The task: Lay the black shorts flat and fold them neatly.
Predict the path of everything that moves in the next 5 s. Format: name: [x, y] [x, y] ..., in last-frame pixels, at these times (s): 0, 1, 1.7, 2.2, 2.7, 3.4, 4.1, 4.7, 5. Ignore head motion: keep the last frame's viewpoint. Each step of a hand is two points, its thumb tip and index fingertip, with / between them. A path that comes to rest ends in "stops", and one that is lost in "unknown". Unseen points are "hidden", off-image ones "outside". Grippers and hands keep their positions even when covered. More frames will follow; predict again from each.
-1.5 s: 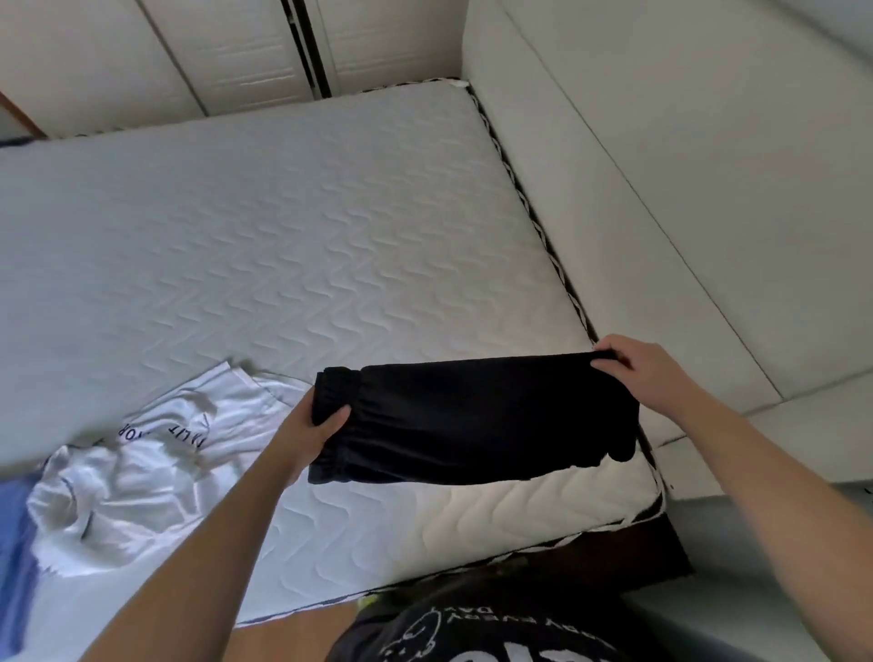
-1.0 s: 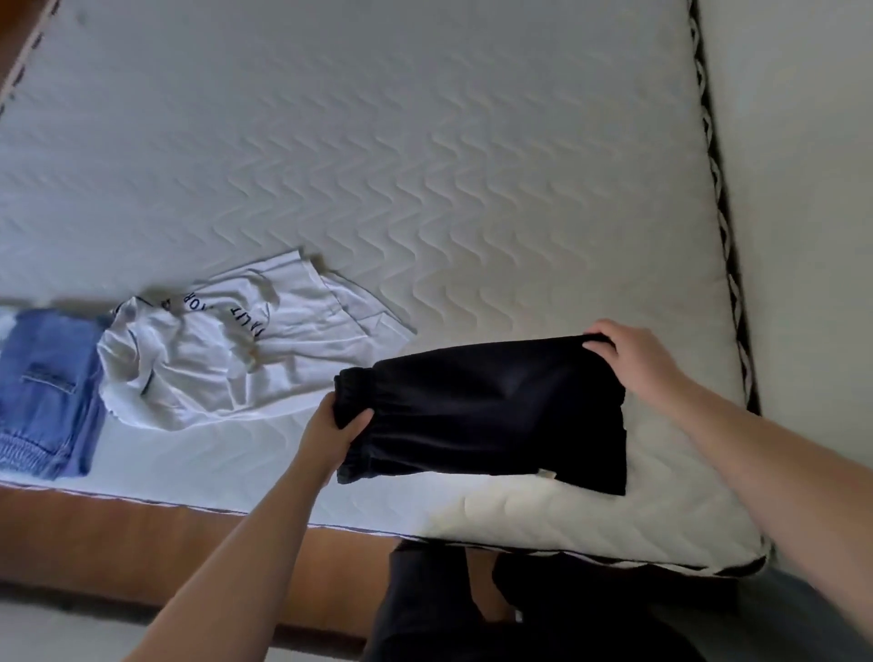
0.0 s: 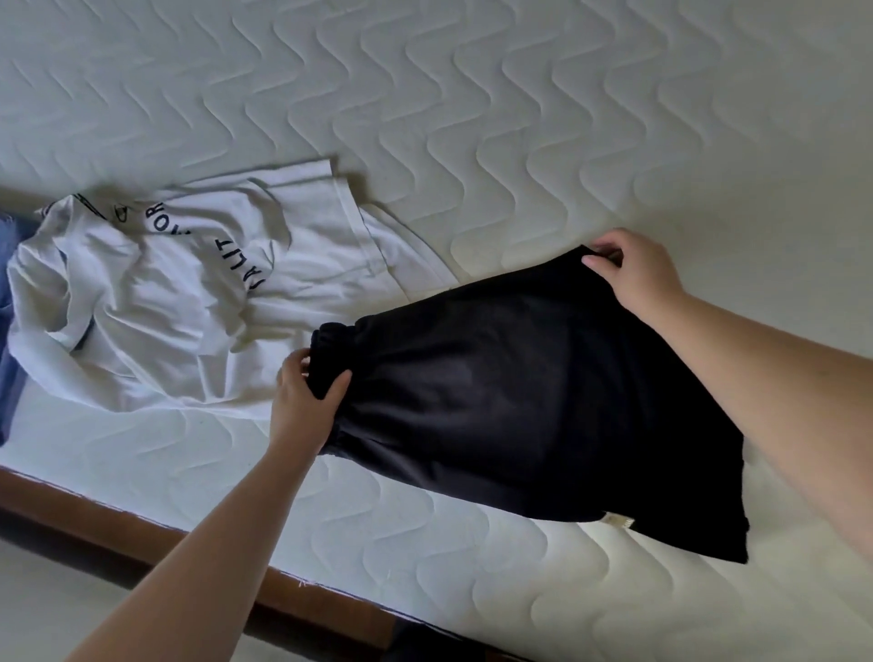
black shorts: [539, 403] [560, 414] [567, 402] [566, 399] [562, 399] [555, 397] [554, 401] [566, 398] [567, 394]
left hand: [347, 373]/[312, 355] [631, 319]/[653, 297] [643, 284]/[632, 272] [626, 257]/[619, 258] [610, 267]/[610, 265] [590, 252]/[587, 253] [628, 325]/[639, 288] [632, 270]/[624, 267] [616, 255]/[609, 252]
right hand: [585, 260]/[595, 250] [703, 367]/[698, 335] [701, 303]/[714, 285] [718, 292]/[734, 283] [694, 292]/[725, 269] [724, 283]/[734, 277] [718, 334]/[750, 310] [721, 307]/[740, 288] [742, 310]/[758, 295]

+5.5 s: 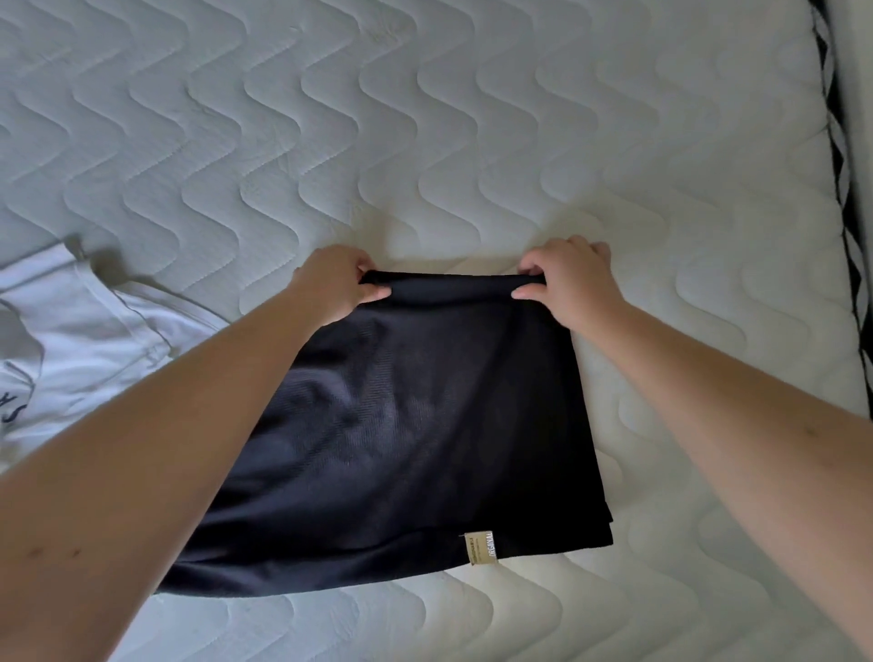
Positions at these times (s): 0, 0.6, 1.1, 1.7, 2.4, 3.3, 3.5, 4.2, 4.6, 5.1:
black shorts: [389, 437] [377, 461] [305, 482] [313, 479] [347, 477] [297, 485] [297, 485] [321, 484] [341, 445] [223, 548]
left hand: [389, 287]/[374, 280] [389, 321]/[399, 314] [409, 456]/[417, 419] [422, 461]/[430, 419] [444, 456]/[484, 407] [401, 421]/[379, 371] [407, 432]/[378, 379] [431, 462]/[424, 412] [403, 498]/[390, 444] [344, 473]/[361, 438]
right hand: [512, 287]/[521, 269] [557, 314]/[550, 305] [566, 402]/[566, 405] [592, 373]/[596, 367] [568, 346]/[578, 320] [438, 407]/[446, 360] [474, 413]/[491, 360] [555, 384]/[575, 408] [545, 403]/[551, 389] [403, 445]/[387, 407]

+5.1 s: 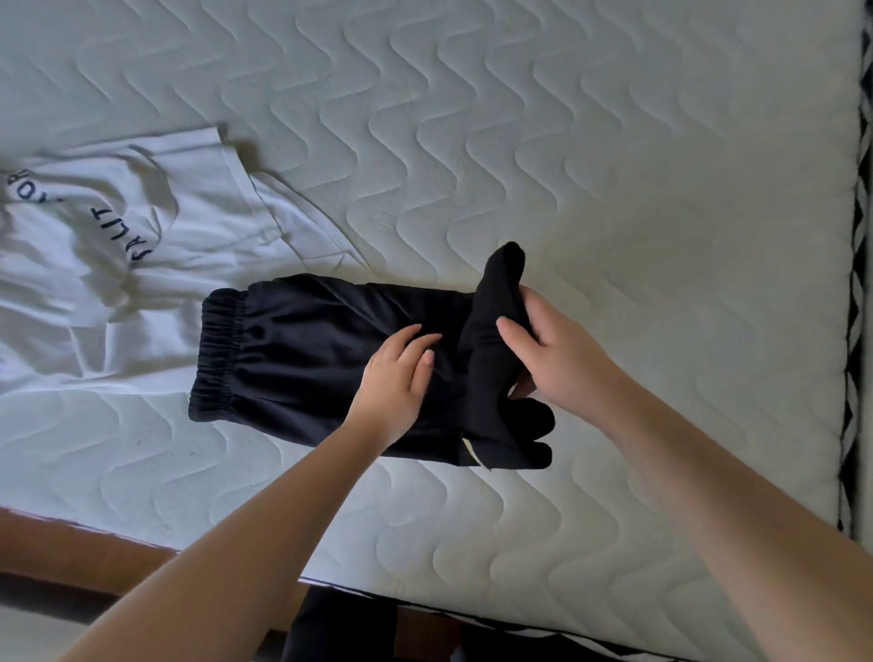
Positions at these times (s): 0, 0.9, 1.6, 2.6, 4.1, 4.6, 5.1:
black shorts: [348, 362] [310, 338] [293, 366] [405, 237] [477, 358] stops
left hand: [426, 352]/[437, 335] [199, 292]/[253, 310] [207, 320]/[213, 316] [330, 248]/[318, 192] [414, 418]/[452, 398] [434, 397]/[463, 370] [440, 432]/[442, 369]
right hand: [502, 317]/[490, 293] [258, 314]/[260, 297] [374, 308]/[409, 276] [529, 246]/[544, 212] [545, 413]/[557, 393] [516, 418]/[553, 377] [496, 429]/[516, 383]

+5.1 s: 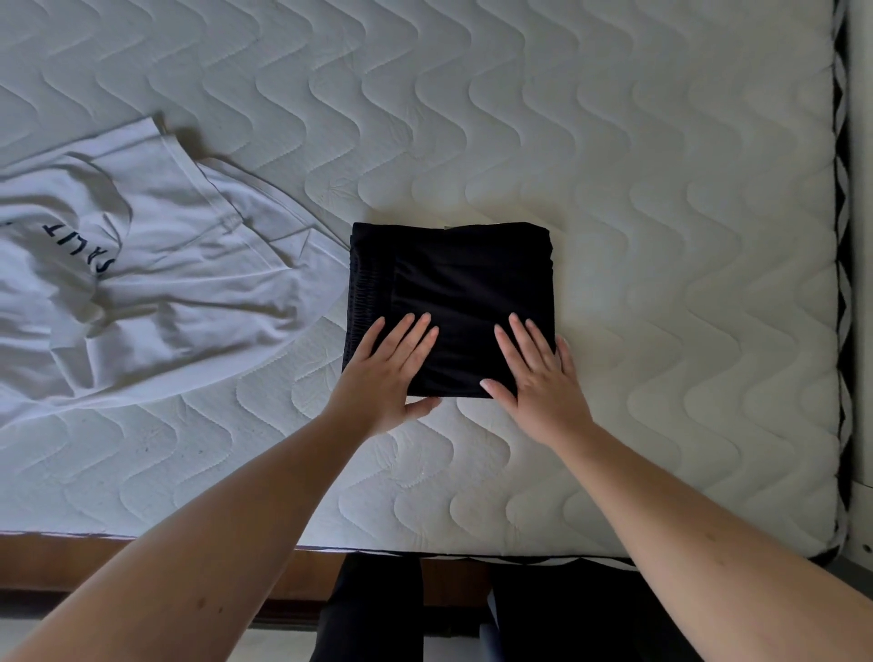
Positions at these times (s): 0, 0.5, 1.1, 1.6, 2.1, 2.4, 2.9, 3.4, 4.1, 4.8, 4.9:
black shorts: [454, 307] [454, 307] [454, 314] [449, 333] hidden hidden hidden hidden hidden hidden hidden
left hand: [435, 391]/[426, 329] [409, 289]/[393, 245] [399, 298]/[381, 294] [373, 300]/[356, 274] outside/[85, 265] unknown
right hand: [488, 378]/[502, 331] [480, 298]/[488, 256] [518, 299]/[538, 288] [550, 301]/[557, 275] [690, 325]/[712, 231] unknown

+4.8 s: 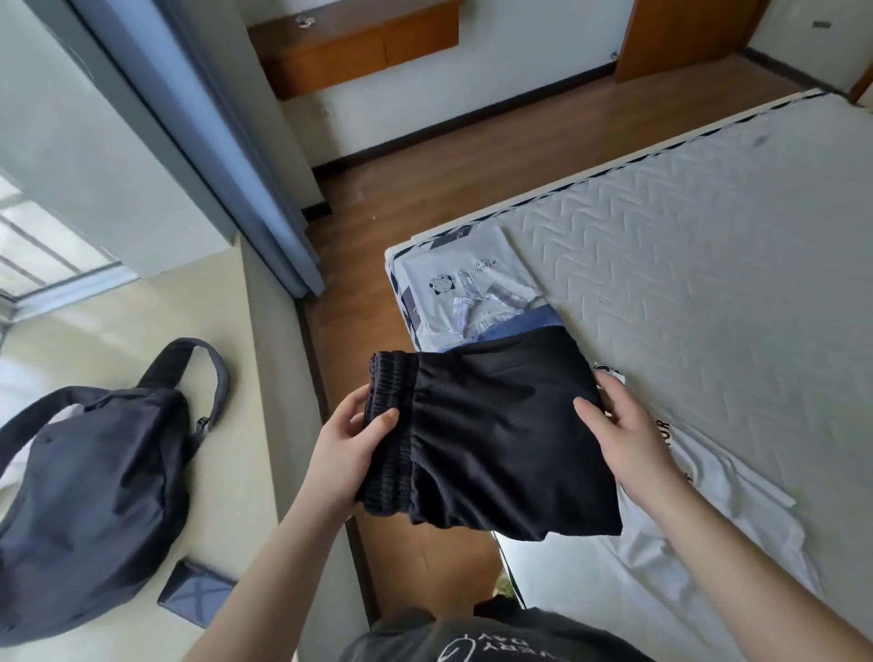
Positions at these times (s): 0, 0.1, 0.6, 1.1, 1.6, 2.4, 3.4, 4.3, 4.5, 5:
black shorts: [491, 434] [482, 418] [433, 344] [429, 294] [477, 249] [473, 273] [493, 372] [505, 369] stops
left hand: [395, 412]/[387, 384] [391, 396]/[384, 369] [354, 305]/[356, 286] [382, 233]/[392, 221] [455, 193]/[464, 181] [510, 230]/[532, 227] [536, 352]/[553, 365] [542, 349]/[571, 350] [528, 357]/[546, 369] [524, 370]/[543, 382]
right hand: [570, 397]/[577, 366] [564, 382]/[572, 351] [500, 319]/[510, 299] [490, 297]/[500, 278] [525, 269]/[532, 243] [453, 305]/[470, 307] [457, 392]/[464, 403] [473, 392]/[479, 414] [484, 382]/[499, 403] [500, 385]/[515, 406]

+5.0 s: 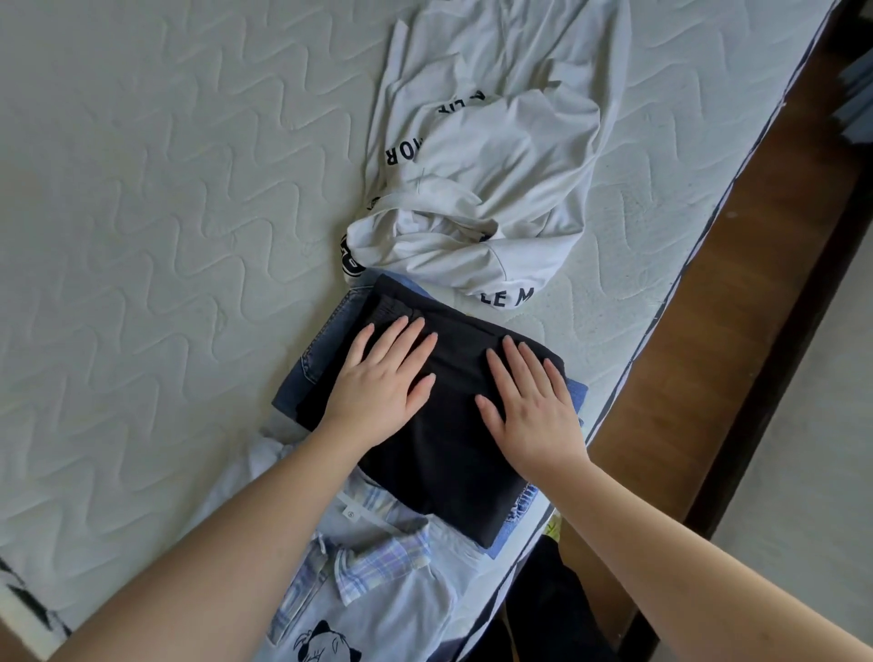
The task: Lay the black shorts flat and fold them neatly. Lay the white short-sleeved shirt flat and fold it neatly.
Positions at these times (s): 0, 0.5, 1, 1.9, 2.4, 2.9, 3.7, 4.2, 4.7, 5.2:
white short-sleeved shirt with black lettering: [491, 157] [491, 157] [492, 142] outside hidden hidden hidden hidden hidden hidden
left hand: [426, 372]/[426, 334] [370, 236]/[355, 209] [366, 204]/[362, 210] unknown
right hand: [481, 395]/[495, 353] [523, 297]/[530, 247] [524, 265]/[520, 256] unknown

